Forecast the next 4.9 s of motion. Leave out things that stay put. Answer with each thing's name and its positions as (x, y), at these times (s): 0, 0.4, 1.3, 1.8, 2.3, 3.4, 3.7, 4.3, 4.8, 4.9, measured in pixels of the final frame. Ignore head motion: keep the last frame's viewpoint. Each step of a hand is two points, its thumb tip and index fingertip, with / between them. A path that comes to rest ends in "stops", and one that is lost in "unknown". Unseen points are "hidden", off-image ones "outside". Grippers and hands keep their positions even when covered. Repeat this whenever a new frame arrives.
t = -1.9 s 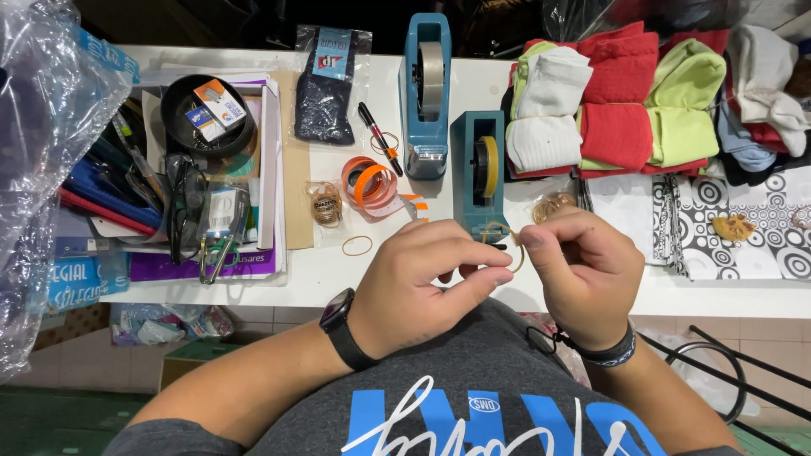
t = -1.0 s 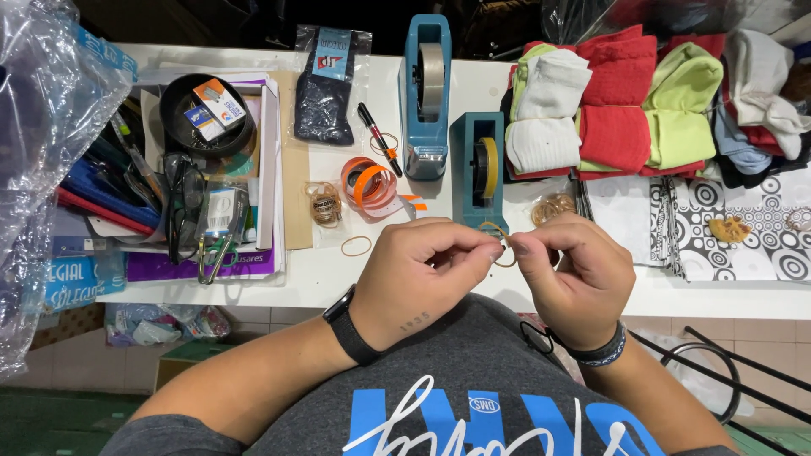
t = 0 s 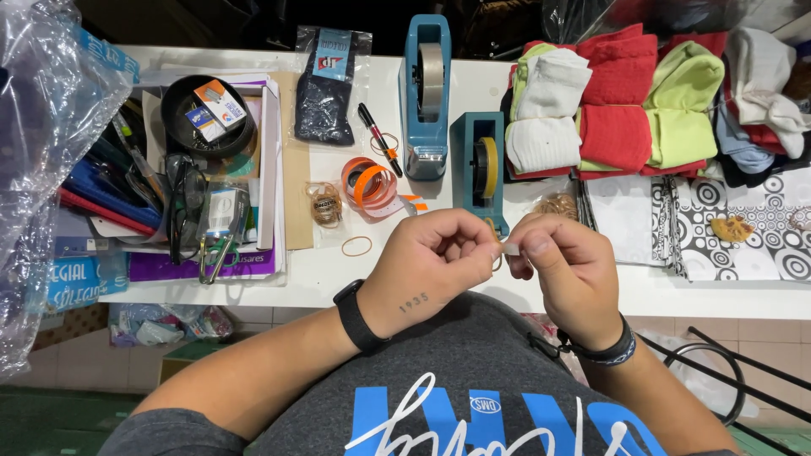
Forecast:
tan rubber band: (494, 246) (499, 254) (472, 254) hidden hidden (537, 255) (548, 274) (547, 278) (548, 265) (548, 266)
small orange price label: (511, 250) hidden hidden (505, 280) (522, 319) (554, 276) (561, 282) (569, 277) (558, 279) (560, 278)
left hand: (498, 250)/(495, 252) (502, 254)/(499, 259) (480, 268)/(482, 277) (485, 283)/(503, 282) (512, 305)/(516, 294) (545, 271)/(545, 271) (560, 284)/(553, 220) (520, 258)/(515, 288) (547, 264)/(545, 291) (550, 266)/(550, 289)
right hand: (530, 233)/(511, 258) (518, 240)/(516, 264) (513, 271)/(494, 286) (497, 286)/(498, 277) (527, 291)/(514, 302) (549, 283)/(546, 280) (563, 286)/(559, 293) (575, 275)/(570, 286) (547, 287)/(551, 281) (552, 286)/(555, 285)

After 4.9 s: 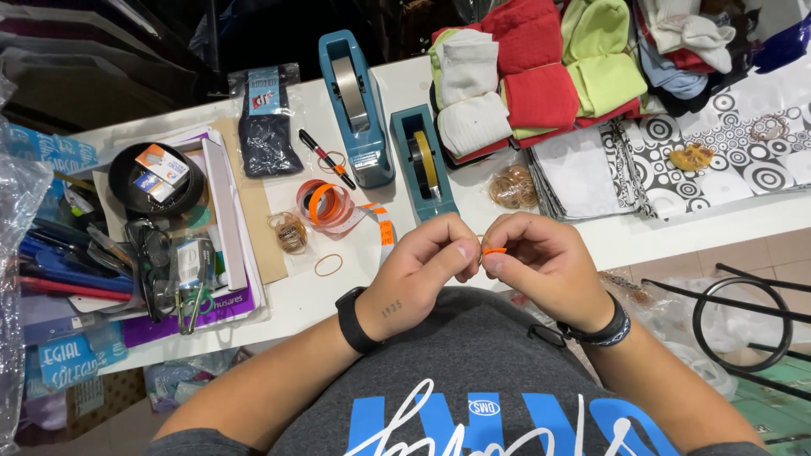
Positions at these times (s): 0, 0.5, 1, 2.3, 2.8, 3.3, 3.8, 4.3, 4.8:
tan rubber band: (474, 242) (474, 248) (473, 254) (466, 257) (480, 262) (478, 256) (475, 250) (467, 269) (484, 252)
small orange price label: (493, 251) (500, 252) (481, 246) (483, 257) (492, 260) (482, 251) (481, 261) (481, 274) (493, 251)
left hand: (469, 242)/(477, 264) (486, 246)/(490, 246) (480, 228)/(486, 230) (473, 251)/(479, 252) (482, 258)/(492, 261) (476, 254)/(480, 248) (477, 259)/(480, 260) (464, 260)/(471, 262) (416, 270)/(418, 265)
right hand: (487, 260)/(490, 258) (497, 247)/(504, 261) (492, 242)/(481, 249) (488, 251)/(488, 250) (493, 251)/(498, 257) (491, 250)/(486, 250) (492, 266)/(486, 264) (496, 278)/(492, 279) (522, 244)/(512, 243)

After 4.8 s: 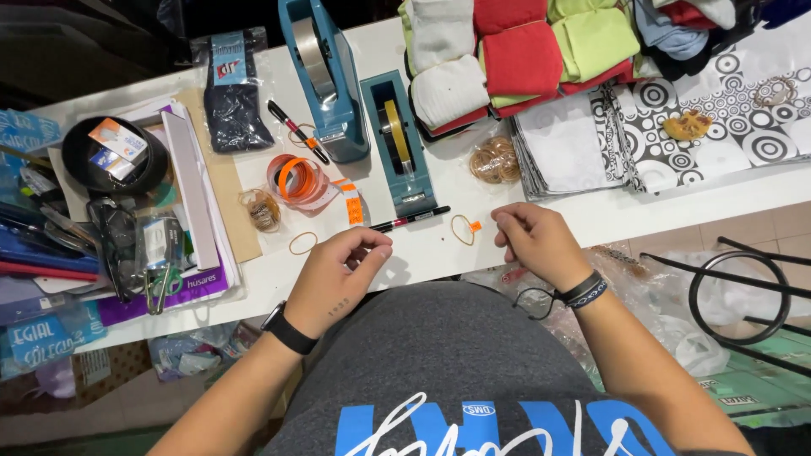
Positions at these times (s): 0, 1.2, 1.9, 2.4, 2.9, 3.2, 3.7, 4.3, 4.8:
small orange price label: hidden (353, 222) (333, 230) (324, 228) (324, 240) (330, 252) (327, 268) (399, 182) (410, 178)
left hand: (385, 249)/(389, 243) (351, 237)/(351, 229) (315, 248)/(325, 239) (290, 258)/(297, 247) (308, 230)/(324, 236) (279, 243)/(281, 232) (302, 268)/(317, 268) (373, 188)/(393, 183) (400, 176)/(402, 178)
right hand: (501, 220)/(493, 219) (406, 245)/(401, 238) (341, 240)/(337, 234) (324, 244)/(325, 239) (317, 252)/(309, 254) (331, 256)/(321, 258) (330, 262)/(315, 264) (446, 181)/(439, 179) (429, 167)/(422, 174)

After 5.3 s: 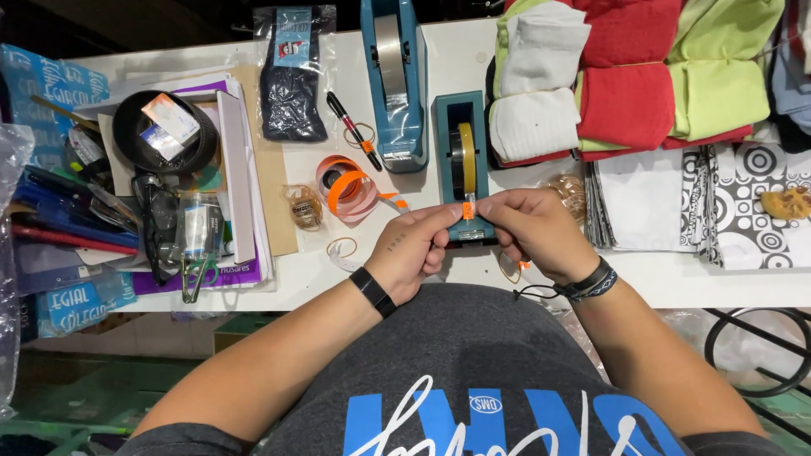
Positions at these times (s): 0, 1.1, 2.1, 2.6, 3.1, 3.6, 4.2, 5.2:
small orange price label: (468, 210) (471, 212) (470, 210) (470, 211) (471, 211) (470, 211) (472, 213) (473, 258)
left hand: (460, 212)/(459, 211) (458, 211)/(458, 209) (459, 220)/(462, 213) (461, 217)/(463, 216) (461, 217)/(462, 217) (459, 219)/(464, 217) (458, 223)/(465, 220) (459, 267)/(466, 264)
right hand: (485, 209)/(475, 211) (483, 213)/(477, 215) (484, 208)/(478, 211) (482, 210)/(477, 212) (482, 213)/(479, 215) (482, 213)/(479, 216) (482, 216)/(479, 218) (482, 264)/(480, 265)

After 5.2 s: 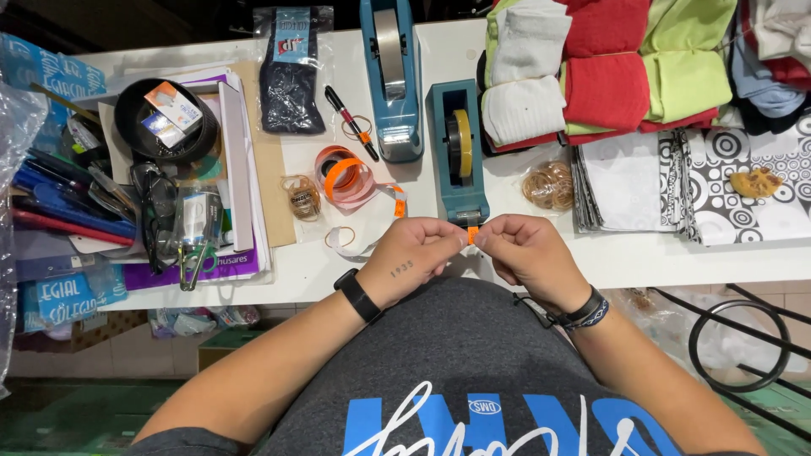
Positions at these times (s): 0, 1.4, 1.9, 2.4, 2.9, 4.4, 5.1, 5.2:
tan rubber band: (503, 253) (503, 253) (503, 253) hidden hidden (444, 230) (455, 265) (455, 267)
tan rubber band: (340, 237) (340, 237) (340, 237) (341, 237) (319, 249) (420, 244) (429, 282) (430, 283)
small orange price label: (473, 234) (464, 237) (483, 243) (464, 252) (458, 245) (433, 284) (441, 291) (440, 292)
left hand: (460, 241)/(466, 241) (437, 246)/(459, 218) (319, 231)/(321, 229) (328, 254)/(329, 247) (312, 252)/(305, 258) (394, 261)/(405, 265) (405, 273)/(416, 274) (408, 275)/(416, 276)
right hand: (481, 241)/(479, 242) (471, 229)/(476, 245) (487, 236)/(487, 247) (467, 244)/(467, 255) (469, 245)/(467, 249) (433, 284)/(442, 294) (441, 288)/(454, 296) (439, 292)/(453, 299)

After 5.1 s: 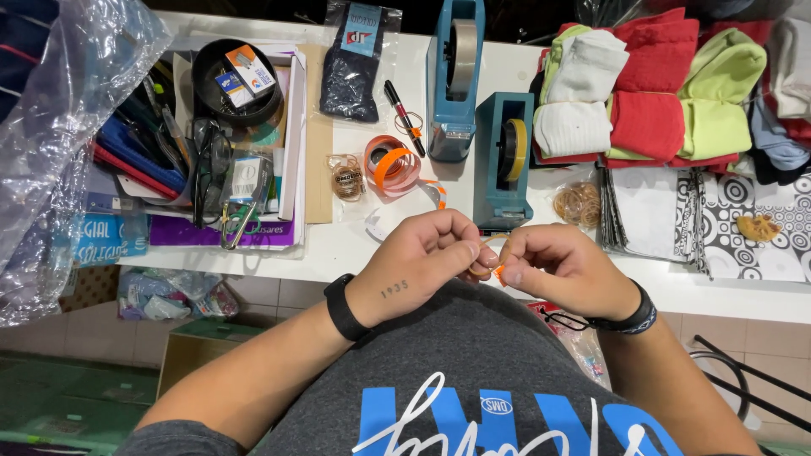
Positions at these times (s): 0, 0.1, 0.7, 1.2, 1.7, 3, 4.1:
tan rubber band: (488, 263) (488, 265) (491, 247) (492, 244) (497, 230) (514, 228) (507, 249)
tan rubber band: (488, 263) (488, 265) (491, 248) (492, 244) (497, 228) (513, 224) (504, 247)
small orange price label: (499, 274) (498, 274) (495, 271) (500, 262) (505, 252) (503, 235) (506, 245)
left hand: (476, 248)/(483, 251) (478, 250)/(483, 253) (478, 252)/(485, 255) (481, 245)/(490, 251) (472, 212)/(488, 198) (489, 236)/(493, 236) (492, 245)/(497, 247)
right hand: (500, 270)/(510, 279) (498, 274)/(510, 282) (498, 270)/(507, 273) (500, 269)/(495, 247) (507, 245)/(507, 239) (527, 231)/(532, 210) (517, 247)/(508, 239)

